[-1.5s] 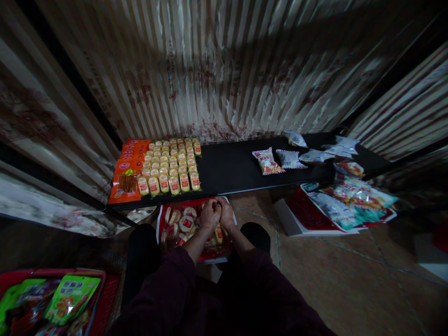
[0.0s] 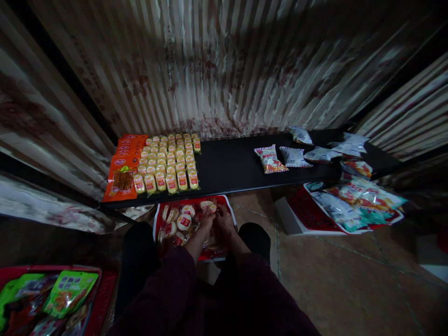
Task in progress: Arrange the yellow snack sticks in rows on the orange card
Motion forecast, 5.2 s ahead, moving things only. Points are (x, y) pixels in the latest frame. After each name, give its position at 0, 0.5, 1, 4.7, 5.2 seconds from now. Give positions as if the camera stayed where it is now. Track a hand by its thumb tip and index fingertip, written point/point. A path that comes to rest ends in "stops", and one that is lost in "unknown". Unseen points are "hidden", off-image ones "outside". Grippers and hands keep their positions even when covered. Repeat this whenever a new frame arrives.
left hand: (215, 216)/(215, 210) (212, 214)/(212, 208) (209, 216)/(209, 210) (206, 216)/(204, 216) unknown

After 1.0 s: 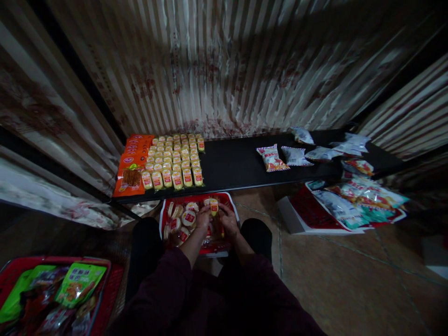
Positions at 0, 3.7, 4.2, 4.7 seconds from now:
right hand: (219, 210)/(216, 205) (215, 214)/(211, 209) stops

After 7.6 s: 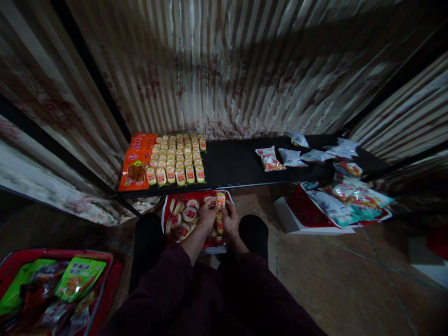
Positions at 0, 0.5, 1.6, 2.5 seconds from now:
yellow snack packet with red label: (221, 200) (221, 193) (219, 177) (217, 168)
left hand: (219, 208)/(218, 198) (220, 200)/(219, 194) (213, 187)/(217, 180) (214, 176)/(216, 171)
right hand: (223, 207)/(224, 201) (224, 200)/(223, 195) (224, 183)/(223, 179) (221, 173)/(218, 171)

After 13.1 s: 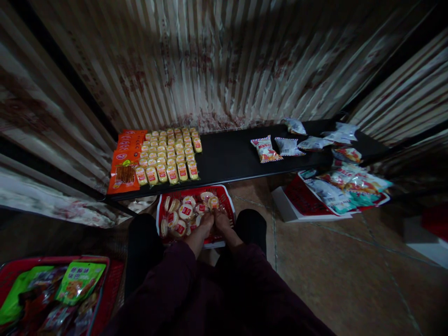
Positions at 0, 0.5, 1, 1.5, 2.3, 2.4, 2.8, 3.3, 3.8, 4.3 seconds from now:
yellow snack packet with red label: hidden hidden hidden (207, 213) (208, 207) (208, 206) (210, 203) stops
right hand: (214, 217)/(212, 212) (213, 215)/(211, 209) (209, 213)/(210, 208) (210, 210)/(211, 206) (212, 207)/(210, 199) (211, 206)/(209, 199) (213, 205)/(211, 197) (213, 204)/(212, 196) (213, 205)/(212, 194) (214, 204)/(216, 194)

